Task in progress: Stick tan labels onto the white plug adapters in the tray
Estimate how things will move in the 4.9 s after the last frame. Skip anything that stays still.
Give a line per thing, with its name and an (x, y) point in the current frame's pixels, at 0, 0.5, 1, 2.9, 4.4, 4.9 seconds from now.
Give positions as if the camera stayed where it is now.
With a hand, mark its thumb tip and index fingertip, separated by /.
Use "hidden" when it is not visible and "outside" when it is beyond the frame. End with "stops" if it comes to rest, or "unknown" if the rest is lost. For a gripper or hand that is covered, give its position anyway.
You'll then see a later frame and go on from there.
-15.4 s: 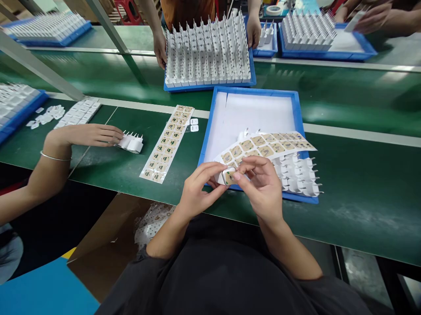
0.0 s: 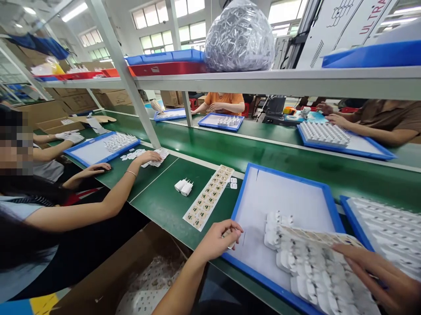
white plug adapter: (230, 239) (238, 231) (315, 277) (301, 254) (281, 267) (275, 280)
tan label: hidden (236, 231) (308, 272) (294, 251) (283, 266) (283, 283)
sheet of tan labels: (319, 238) (301, 233) (305, 236) stops
left hand: (242, 231)/(242, 234) (237, 214)/(245, 218) (320, 273)/(302, 232) (301, 256)/(300, 247) (285, 273)/(296, 242) (289, 301)/(288, 247)
right hand: (346, 267)/(329, 248) (310, 252)/(299, 237) (312, 306)/(320, 270) unknown

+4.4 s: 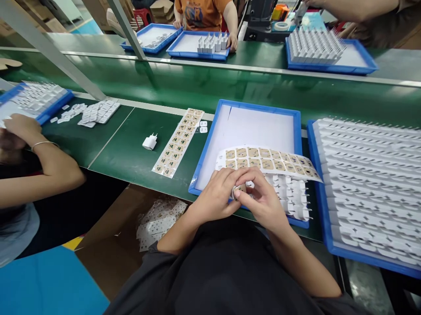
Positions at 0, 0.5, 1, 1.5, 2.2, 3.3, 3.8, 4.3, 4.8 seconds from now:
white plug adapter: (237, 191) (230, 201) (184, 182) (108, 194) (131, 138) (104, 127) stops
tan label: (237, 190) (234, 203) (218, 221) hidden hidden hidden hidden hidden hidden
white plug adapter: (149, 142) (149, 142) (149, 142) (149, 142) (149, 142) (112, 128) (114, 131) stops
left hand: (241, 194)/(251, 168) (240, 212)/(242, 174) (200, 187)/(189, 168) (133, 186)/(128, 180) (135, 144)/(144, 139) (118, 134)/(106, 124) (128, 118)/(115, 110) (205, 128)/(204, 122) (228, 174)/(217, 152)
right hand: (234, 189)/(237, 187) (236, 192)/(231, 188) (214, 211)/(212, 214) (164, 223)/(164, 218) (191, 213)/(188, 210) (188, 216)/(185, 218) unknown

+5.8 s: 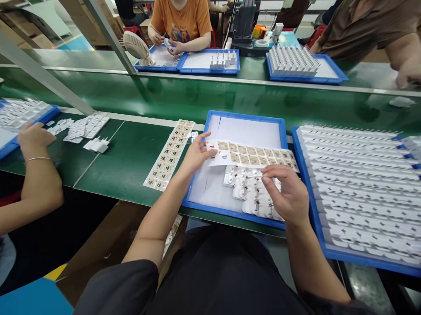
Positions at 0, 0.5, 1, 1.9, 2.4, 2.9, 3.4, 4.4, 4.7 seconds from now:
white plug adapter: hidden (228, 178) (217, 181) (229, 197) (230, 196) (229, 196) stops
tan label: hidden (261, 185) (250, 194) (235, 196) (235, 196) (234, 196) (232, 196) (231, 200) (228, 198)
left hand: (218, 152)/(212, 134) (231, 191)/(239, 183) (218, 186)/(218, 176) (234, 205)/(233, 186) (233, 205)/(233, 186) (232, 203)/(234, 187) (231, 202)/(233, 188) (229, 199)/(228, 198) (230, 199)/(221, 193)
right hand: (260, 177)/(260, 178) (273, 185)/(270, 187) (259, 191)/(258, 192) (242, 190)/(244, 189) (242, 190)/(243, 189) (238, 190)/(242, 189) (235, 189)/(237, 187) (232, 192)/(229, 191) (231, 194)/(226, 186)

